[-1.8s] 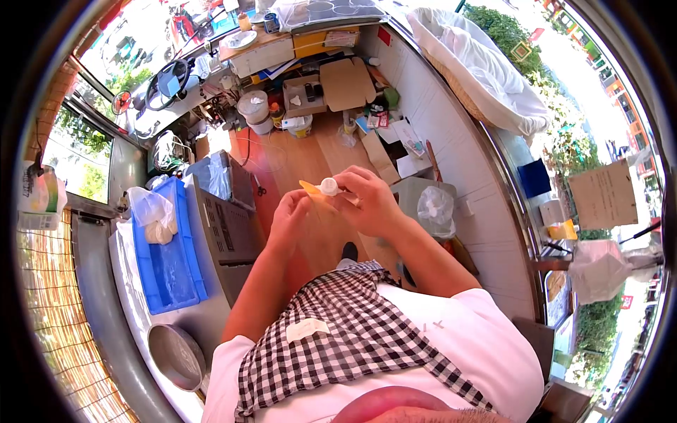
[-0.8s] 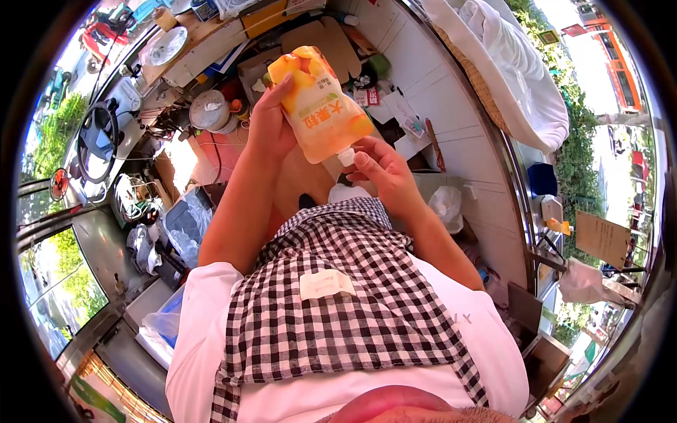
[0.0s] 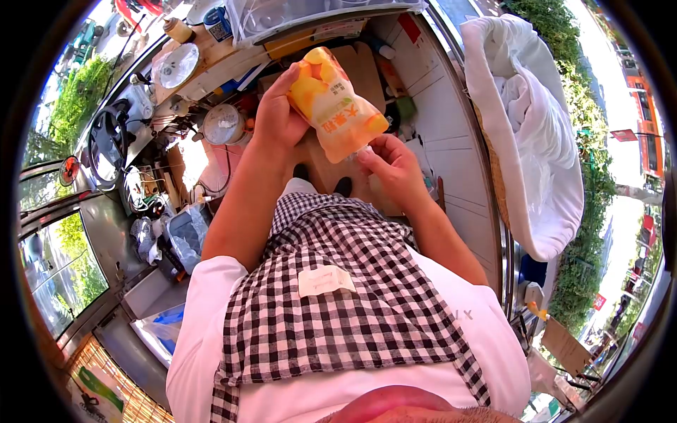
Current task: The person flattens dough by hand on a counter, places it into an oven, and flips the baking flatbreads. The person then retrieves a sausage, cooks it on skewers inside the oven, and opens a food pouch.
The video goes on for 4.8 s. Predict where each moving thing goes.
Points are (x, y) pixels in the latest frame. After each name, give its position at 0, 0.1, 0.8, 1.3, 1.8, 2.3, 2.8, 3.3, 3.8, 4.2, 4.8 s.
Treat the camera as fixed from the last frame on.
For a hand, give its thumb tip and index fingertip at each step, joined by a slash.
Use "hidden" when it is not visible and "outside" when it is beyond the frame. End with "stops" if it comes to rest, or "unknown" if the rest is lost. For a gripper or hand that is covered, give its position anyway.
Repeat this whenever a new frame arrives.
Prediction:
orange and yellow spouted food pouch: (334, 105) (337, 93) (362, 39) (389, 39) (398, 37) (419, 53) (435, 70) (426, 71) (430, 16) outside outside
left hand: (291, 65)/(309, 62) (300, 54)/(316, 52) (332, 1)/(342, 3) outside (356, 2)/(357, 3) (378, 18)/(382, 18) (402, 35)/(403, 37) (395, 38)/(403, 48) (386, 23)/(392, 32) (316, 50)/(311, 57) (248, 113)/(244, 119)
right hand: (362, 153)/(360, 144) (363, 138)/(362, 129) (382, 61)/(381, 60) (419, 71)/(416, 68) (441, 63)/(437, 61) (465, 78)/(460, 75) (480, 98)/(476, 92) (465, 86)/(473, 75) (455, 5)/(462, 7) outside outside

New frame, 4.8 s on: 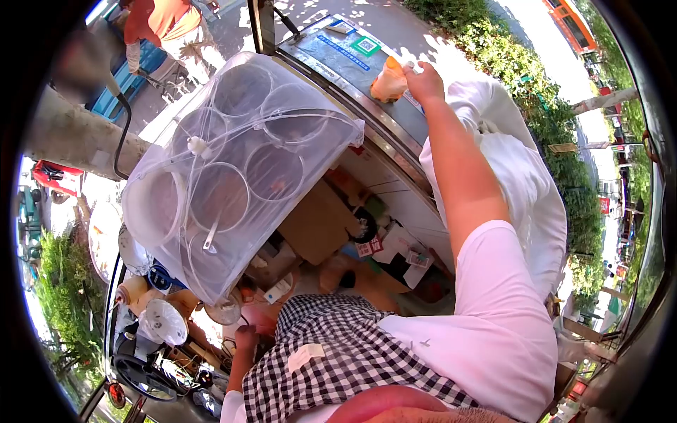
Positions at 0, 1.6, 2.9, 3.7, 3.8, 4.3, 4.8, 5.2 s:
left hand: (257, 327)/(256, 331) (318, 270)/(311, 277) (394, 327)/(387, 326) (389, 327)/(382, 325) (386, 322)/(378, 321) (369, 317)/(362, 316) stops
right hand: (405, 66)/(419, 65) (403, 369)/(398, 377) (386, 397)/(384, 398) (403, 389)/(398, 389) (405, 393)/(402, 395) (419, 395)/(417, 398) (404, 397)/(401, 397) (400, 392)/(398, 393)

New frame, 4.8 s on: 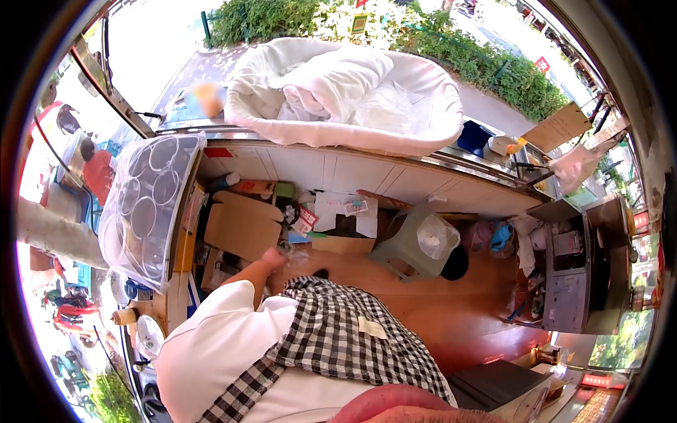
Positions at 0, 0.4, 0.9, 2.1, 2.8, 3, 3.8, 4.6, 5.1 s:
left hand: (288, 261)/(284, 263) (289, 262)/(285, 262) (276, 258)/(272, 258) (308, 272)/(303, 274) (346, 288)/(341, 288) (346, 288)/(341, 288) (347, 254)/(339, 252) (330, 251)/(325, 250) (373, 244)/(367, 244)
right hand: (398, 335)/(397, 337) (397, 333)/(394, 335) (390, 311)/(387, 314) (406, 351)/(403, 353) (413, 371)/(408, 373) (413, 372)/(410, 374) (429, 335)/(426, 340) (420, 335)/(422, 336) (424, 356)/(420, 356)

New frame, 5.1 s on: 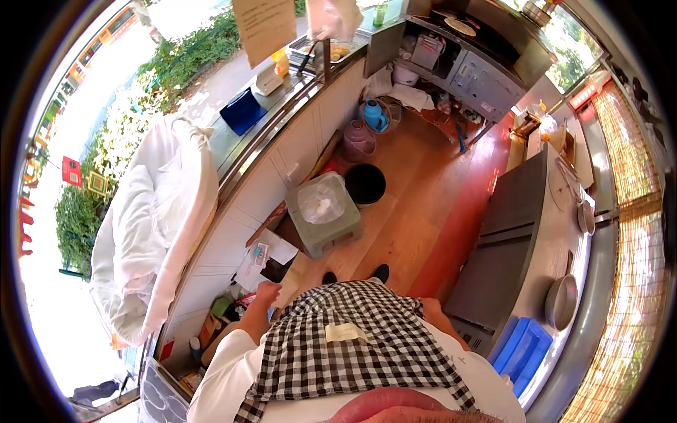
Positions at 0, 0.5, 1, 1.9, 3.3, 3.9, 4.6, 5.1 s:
left hand: (281, 285)/(279, 289) (315, 252)/(312, 257) (327, 257)/(320, 258) (369, 199)/(364, 202) (439, 110)/(436, 113) (415, 93)/(414, 97) (403, 100)/(403, 101) (404, 88)/(401, 94)
right hand: (419, 295)/(416, 298) (440, 281)/(438, 285) (456, 272)/(455, 277) (480, 241)/(479, 244) (507, 158)/(507, 160) (497, 127)/(496, 128) (484, 118)/(485, 120) (458, 85)/(460, 88)

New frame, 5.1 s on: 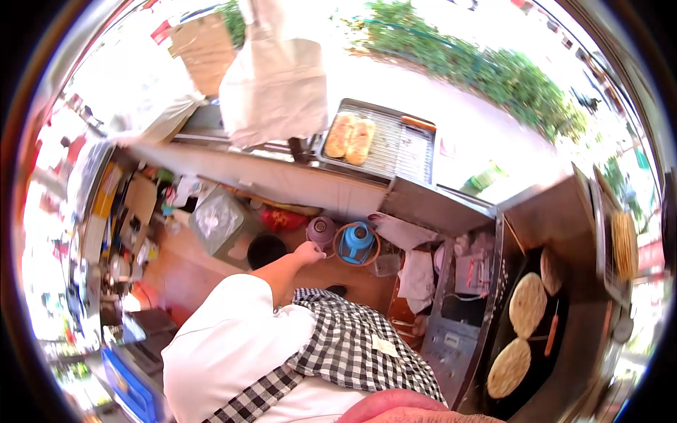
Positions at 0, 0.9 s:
left hand: (325, 257)/(320, 257) (288, 268)/(284, 271)
right hand: (413, 337)/(410, 341) (409, 309)/(407, 313)

